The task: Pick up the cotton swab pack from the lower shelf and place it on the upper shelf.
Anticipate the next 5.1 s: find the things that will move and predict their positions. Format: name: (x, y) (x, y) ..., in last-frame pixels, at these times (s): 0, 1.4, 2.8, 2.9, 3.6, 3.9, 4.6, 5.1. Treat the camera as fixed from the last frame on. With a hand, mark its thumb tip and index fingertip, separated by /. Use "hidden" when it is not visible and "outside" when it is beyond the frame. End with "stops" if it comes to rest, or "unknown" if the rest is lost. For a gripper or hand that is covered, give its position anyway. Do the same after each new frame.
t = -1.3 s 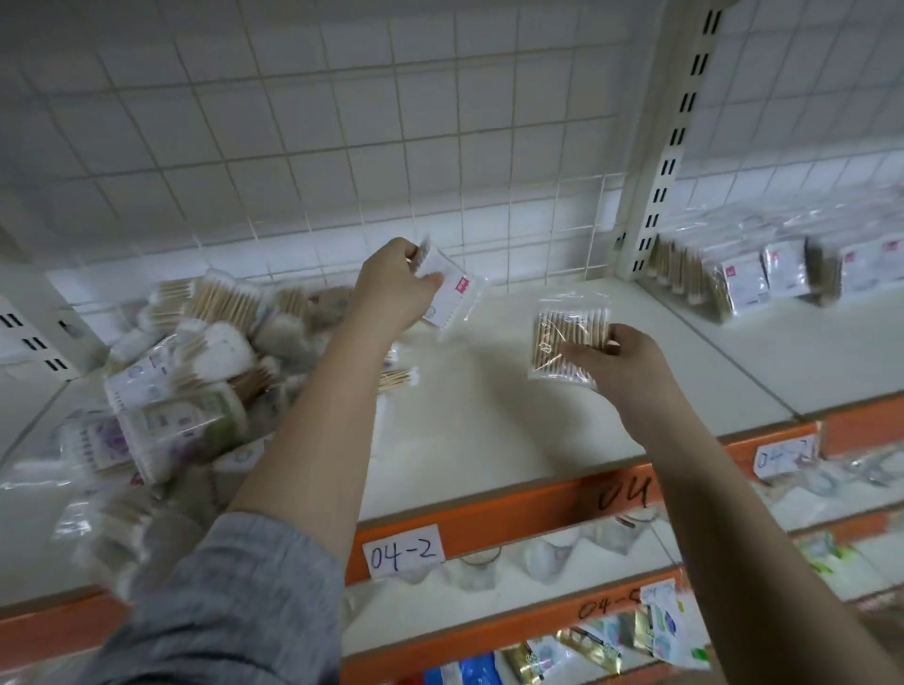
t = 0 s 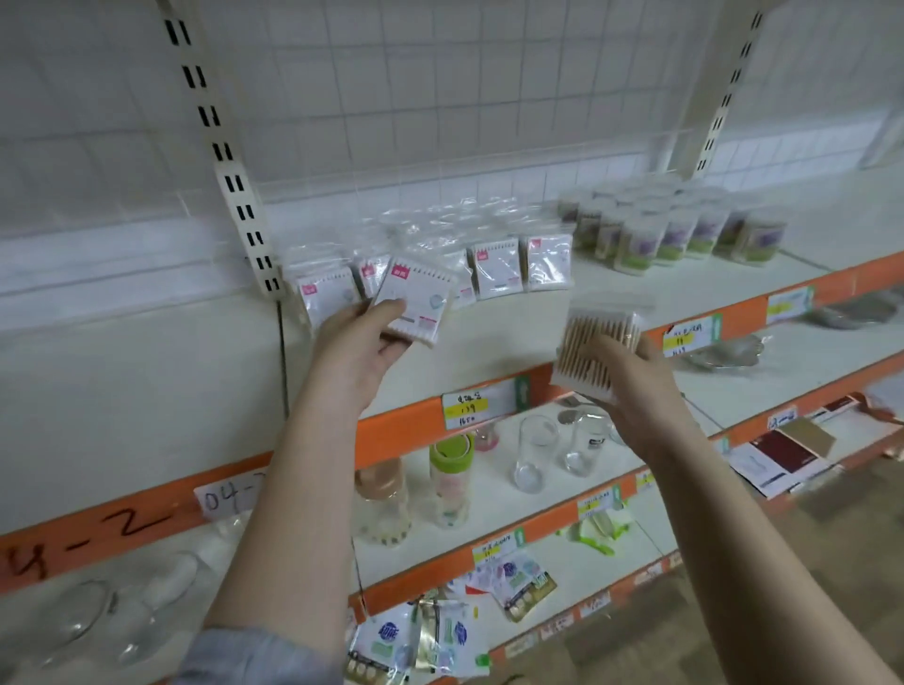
flat cotton swab packet: (414, 299) (497, 293) (322, 316) (324, 316) (333, 310) stops
flat cotton swab packet: (596, 352) hidden (443, 289) (443, 290) (450, 278) stops
left hand: (405, 306)/(406, 293) (498, 267)/(494, 276) (295, 274)/(298, 278) (295, 274)/(301, 276) (371, 309)/(367, 302) (382, 331)/(373, 326) (23, 546)/(43, 520) outside
right hand: (577, 341)/(576, 330) (473, 326)/(482, 260) (413, 239)/(398, 244) (412, 239)/(402, 247) (492, 268)/(475, 264) (511, 302)/(488, 294) (325, 445)/(325, 415) (99, 512)/(114, 457)

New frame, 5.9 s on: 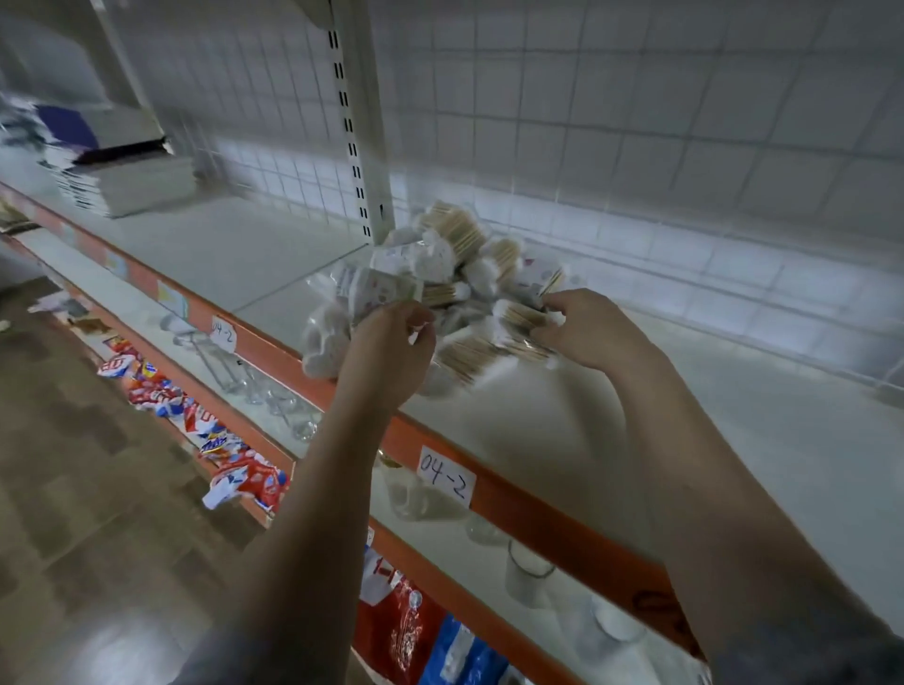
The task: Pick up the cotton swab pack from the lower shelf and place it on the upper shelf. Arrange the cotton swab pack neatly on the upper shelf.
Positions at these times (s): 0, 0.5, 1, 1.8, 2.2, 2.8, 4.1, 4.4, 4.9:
flat cotton swab packet: (523, 318) (496, 294) (549, 285) (589, 357) (655, 468) hidden hidden outside hidden
flat cotton swab packet: (525, 347) (525, 347) (526, 341) (547, 319) (590, 388) outside outside outside outside
left hand: (425, 320)/(431, 307) (439, 288)/(450, 282) (509, 335)/(516, 308) (515, 315)/(541, 297) (544, 358)/(572, 356) outside outside outside outside
right hand: (538, 327)/(532, 299) (509, 323)/(507, 290) (604, 294)/(596, 312) (660, 377)/(642, 391) (735, 498)/(710, 524) outside outside outside outside

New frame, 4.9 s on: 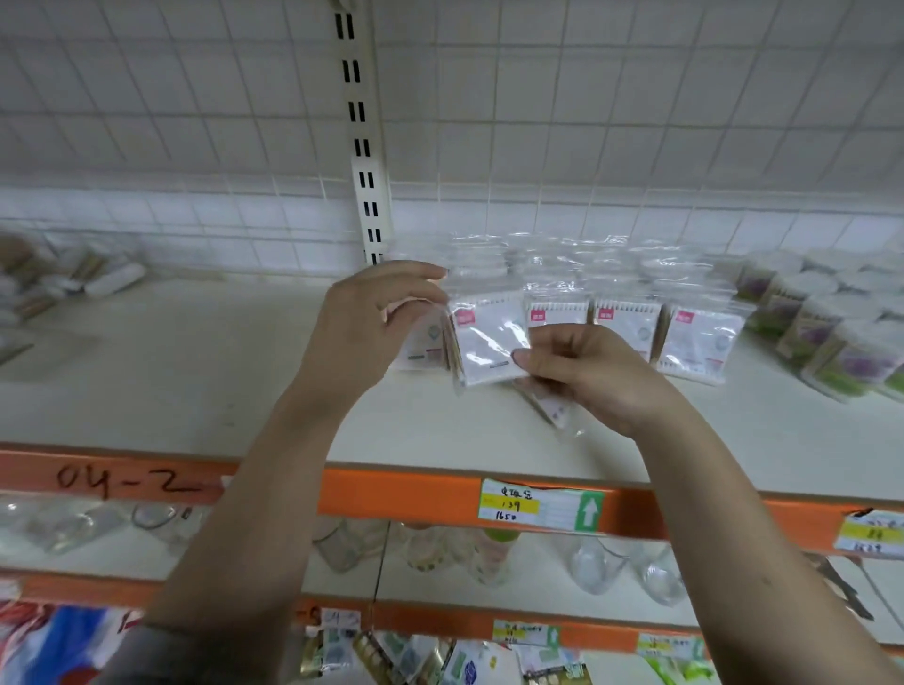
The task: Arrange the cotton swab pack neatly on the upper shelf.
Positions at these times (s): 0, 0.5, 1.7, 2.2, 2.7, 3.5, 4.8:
flat cotton swab packet: (554, 403) (554, 403) (557, 366) (491, 348) stops
flat cotton swab packet: (489, 336) (411, 347) stops
left hand: (418, 298)/(441, 292) (321, 357)/(326, 341) (384, 306)/(395, 296) (369, 313)/(378, 301) (352, 338)/(358, 331) (50, 412)/(80, 388) outside
right hand: (512, 362)/(514, 353) (425, 364)/(438, 370) (567, 346)/(601, 322) (488, 328)/(484, 305) (506, 332)/(485, 285) (297, 437)/(314, 402) outside

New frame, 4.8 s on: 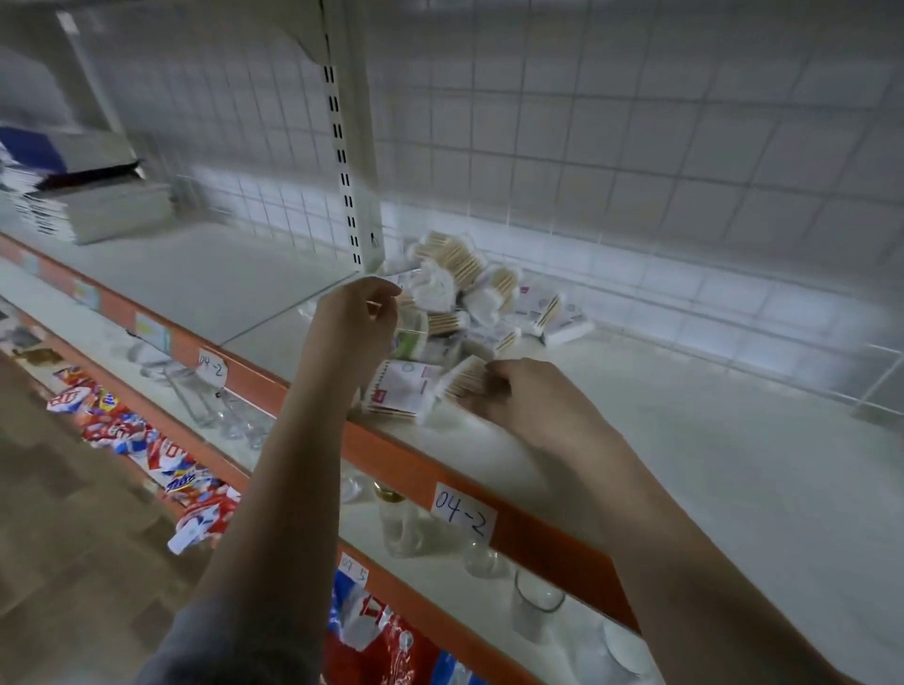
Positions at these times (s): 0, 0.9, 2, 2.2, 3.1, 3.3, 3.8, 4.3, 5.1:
flat cotton swab packet: (465, 380) (490, 330) (606, 557) outside hidden hidden hidden hidden hidden
cotton swab tub with green and purple label: (405, 335) (397, 333) (516, 384) (605, 439) outside outside hidden hidden hidden
left hand: (382, 294)/(400, 288) (388, 288)/(394, 276) (521, 404)/(540, 332) (621, 471)/(640, 381) unknown
right hand: (463, 398)/(481, 389) (528, 340)/(534, 368) (633, 547)/(643, 530) outside/(825, 674) unknown

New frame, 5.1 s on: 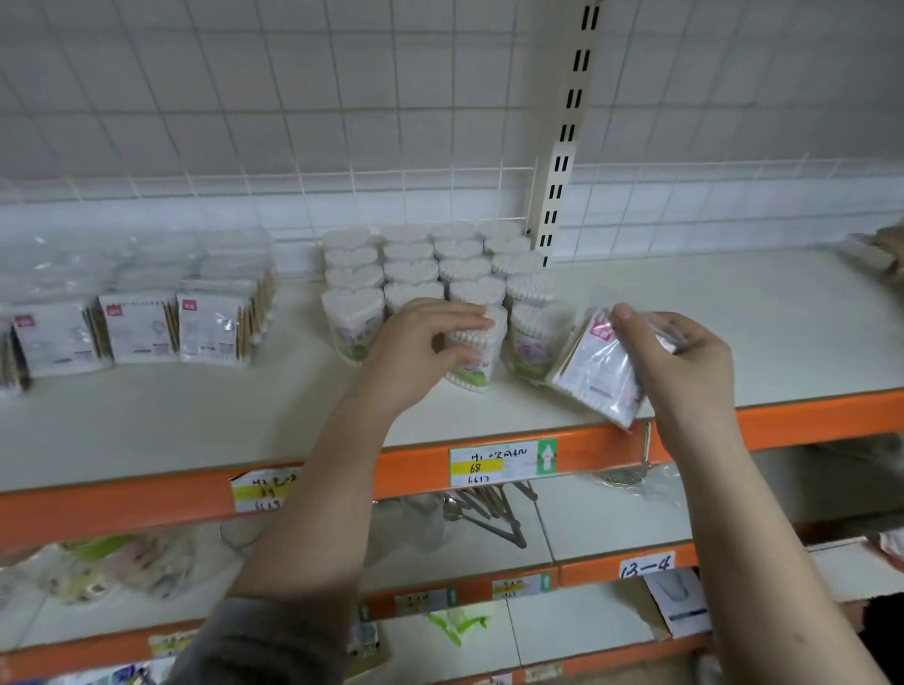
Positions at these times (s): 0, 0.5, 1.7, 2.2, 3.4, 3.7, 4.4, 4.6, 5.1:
flat cotton swab packet: (605, 367) (566, 371) (110, 361) (122, 341) (111, 344) stops
left hand: (479, 353)/(493, 317) (421, 321)/(424, 300) outside outside outside outside outside outside outside
right hand: (618, 307)/(624, 329) (567, 316)/(571, 324) (121, 341)/(129, 308) (135, 328)/(141, 301) outside outside outside outside outside

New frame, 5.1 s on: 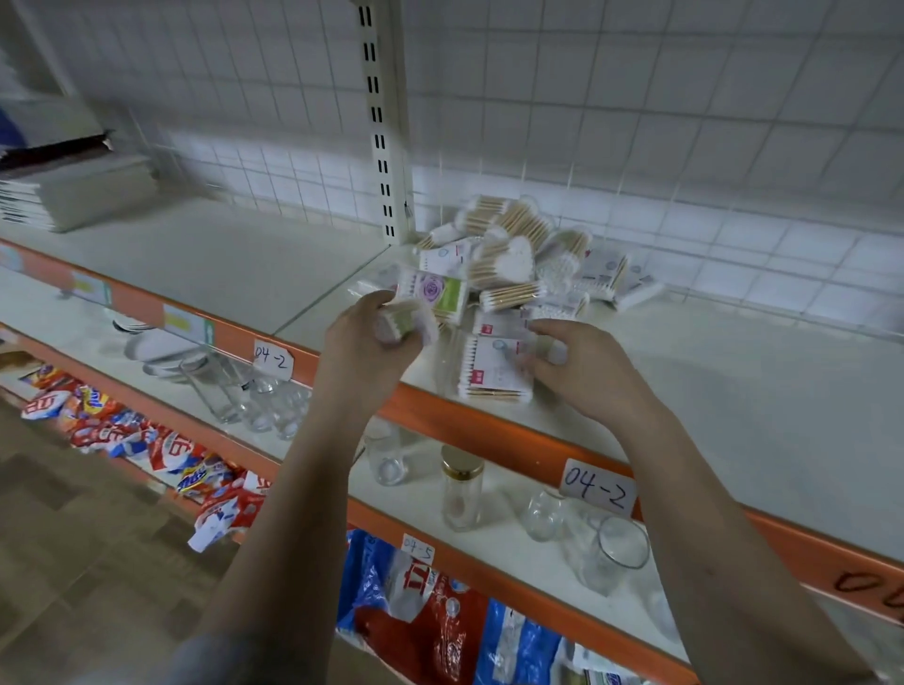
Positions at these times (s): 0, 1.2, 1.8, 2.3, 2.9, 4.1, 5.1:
cotton swab tub with green and purple label: (405, 323) (512, 350) outside outside outside outside hidden
flat cotton swab packet: (496, 367) (697, 504) outside hidden hidden outside outside
left hand: (414, 324)/(391, 283) (511, 331)/(506, 330) outside outside outside outside unknown
right hand: (515, 347)/(521, 315) (703, 494)/(703, 505) outside unknown

